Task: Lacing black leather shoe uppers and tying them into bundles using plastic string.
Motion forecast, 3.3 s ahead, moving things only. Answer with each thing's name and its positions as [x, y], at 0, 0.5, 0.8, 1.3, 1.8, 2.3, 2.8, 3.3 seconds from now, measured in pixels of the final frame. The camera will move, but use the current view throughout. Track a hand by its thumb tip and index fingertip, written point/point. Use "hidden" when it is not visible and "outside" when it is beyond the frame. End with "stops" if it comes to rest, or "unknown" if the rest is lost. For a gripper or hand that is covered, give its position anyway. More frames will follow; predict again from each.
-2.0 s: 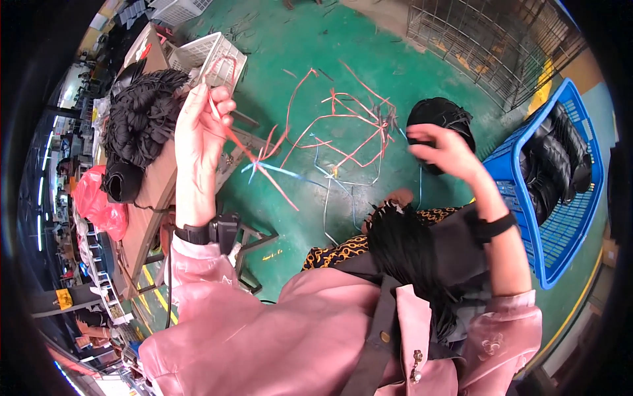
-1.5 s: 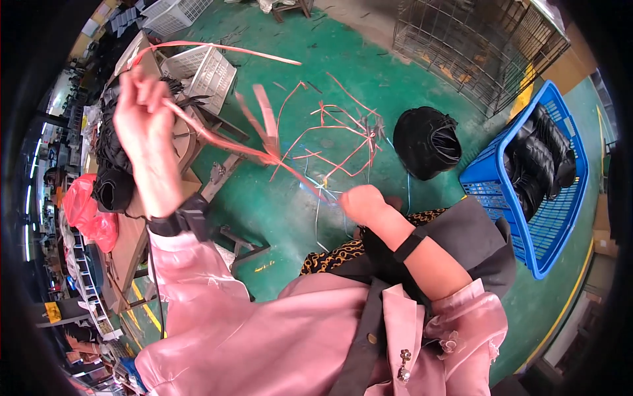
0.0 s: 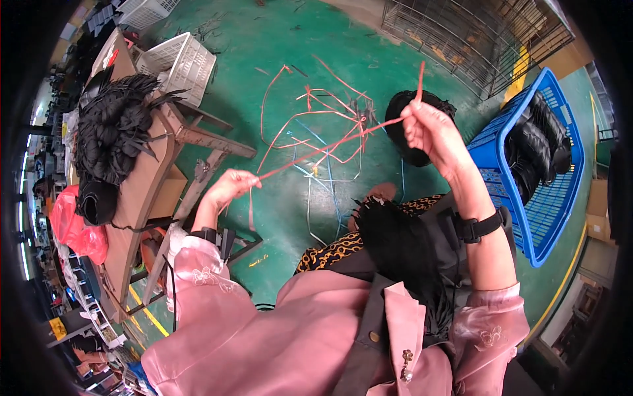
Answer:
red plastic string: [331, 148] [342, 206] [362, 198] [358, 188] [347, 188] [363, 202] [345, 188] hidden
red plastic string: [334, 155] [334, 155] [346, 134] [352, 128] [340, 96] [310, 115] [359, 97] [454, 143]
left hand: [259, 180]/[259, 188] [282, 219]/[280, 218] [340, 152]/[336, 152] [341, 144]/[341, 147] [328, 128]/[330, 129] [295, 118]/[299, 119] [325, 111]/[329, 111] [397, 178]/[405, 167]
right hand: [417, 103]/[406, 116] [397, 192]/[394, 195] [386, 207]/[387, 207] [381, 204]/[382, 199] [377, 185]/[381, 193] [391, 171]/[397, 195] [368, 173]/[369, 165] [421, 170]/[417, 177]

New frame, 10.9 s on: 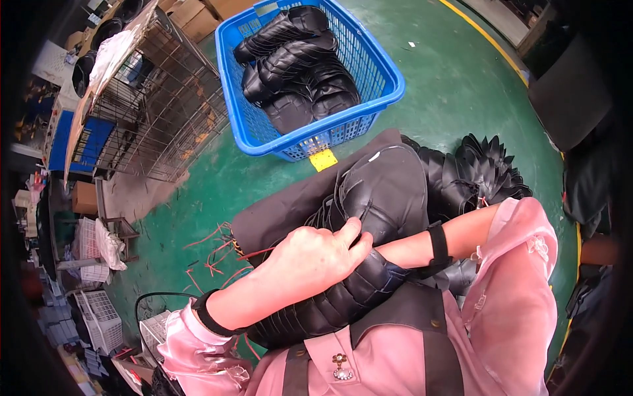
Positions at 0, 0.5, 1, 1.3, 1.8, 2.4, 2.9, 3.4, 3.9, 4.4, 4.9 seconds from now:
stack of black leather shoe uppers: [346, 267] [342, 266] [342, 266] [338, 269] [313, 283] [347, 247] [325, 269] [315, 278] [280, 304] [310, 301] [305, 282]
red plastic string: [257, 252] [252, 256] [253, 257] [249, 258] [355, 219] [288, 274] [270, 289] [252, 308] [218, 336] [234, 266] [271, 222]
left hand: [340, 256]/[355, 239] [361, 278]/[359, 256] [356, 279]/[345, 260] [346, 275]/[344, 252] [320, 257]/[325, 225] [266, 302]/[283, 305] [254, 278]/[264, 285] [239, 297]/[251, 305] [196, 316]/[217, 317] [286, 266]/[300, 263] [260, 247]/[274, 246]

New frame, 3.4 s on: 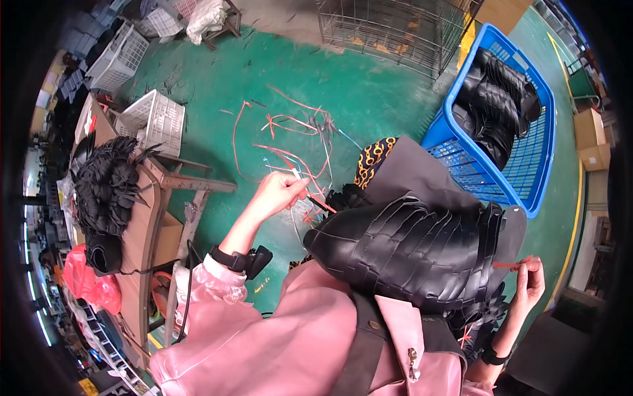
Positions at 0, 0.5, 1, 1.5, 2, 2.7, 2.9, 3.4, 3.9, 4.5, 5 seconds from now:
stack of black leather shoe uppers: [410, 249] [466, 260] [453, 275] [441, 253] [441, 258] [432, 255] stops
red plastic string: [321, 204] [393, 225] [449, 188] [473, 194] [503, 217] [446, 212] [439, 215] [445, 212] [441, 223] [437, 237] [443, 228]
left hand: [308, 179]/[303, 196] [356, 169]/[358, 193] [463, 233]/[463, 241] [459, 197]/[456, 207] [492, 226]/[490, 220] [444, 208]/[460, 202] [443, 215]/[459, 206] [434, 203]/[429, 201] [414, 197]/[415, 190] [401, 210]/[402, 203] [465, 191]/[479, 182]
right hand: [521, 265]/[521, 271] [546, 268]/[548, 270] [464, 224]/[474, 215] [481, 215]/[468, 219] [461, 217]/[455, 224] [459, 228]/[459, 213] [460, 227]/[465, 215] [463, 231]/[473, 229] [460, 212]/[453, 219] [448, 239]/[444, 238] [450, 223]/[445, 224]

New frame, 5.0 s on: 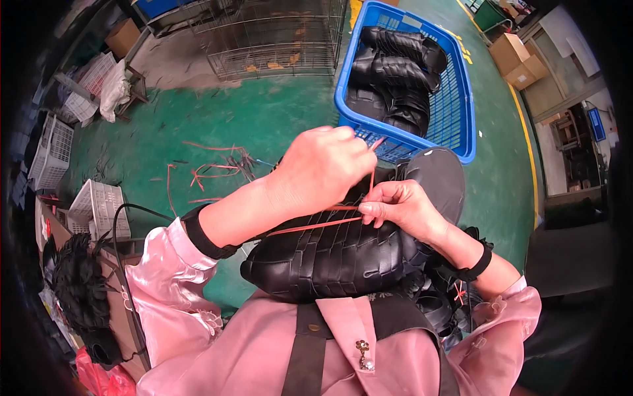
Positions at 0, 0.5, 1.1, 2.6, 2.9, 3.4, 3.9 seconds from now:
stack of black leather shoe uppers: [351, 246] [354, 244] [355, 244] [352, 245] [351, 243] [351, 241] [376, 246]
red plastic string: [356, 218] [359, 210] [355, 207] [358, 211] [356, 208] [357, 204] [368, 213]
left hand: [361, 176]/[371, 161] [353, 208]/[352, 202] [352, 191]/[353, 200] [352, 202]/[353, 205] [341, 196]/[342, 198] [342, 188]/[343, 186] [313, 187]/[326, 176]
right hand: [363, 210]/[361, 212] [374, 195]/[364, 195] [369, 203]/[373, 195] [371, 205]/[383, 202] [373, 230]/[385, 223] [369, 238]/[382, 228] [371, 212]/[374, 218]

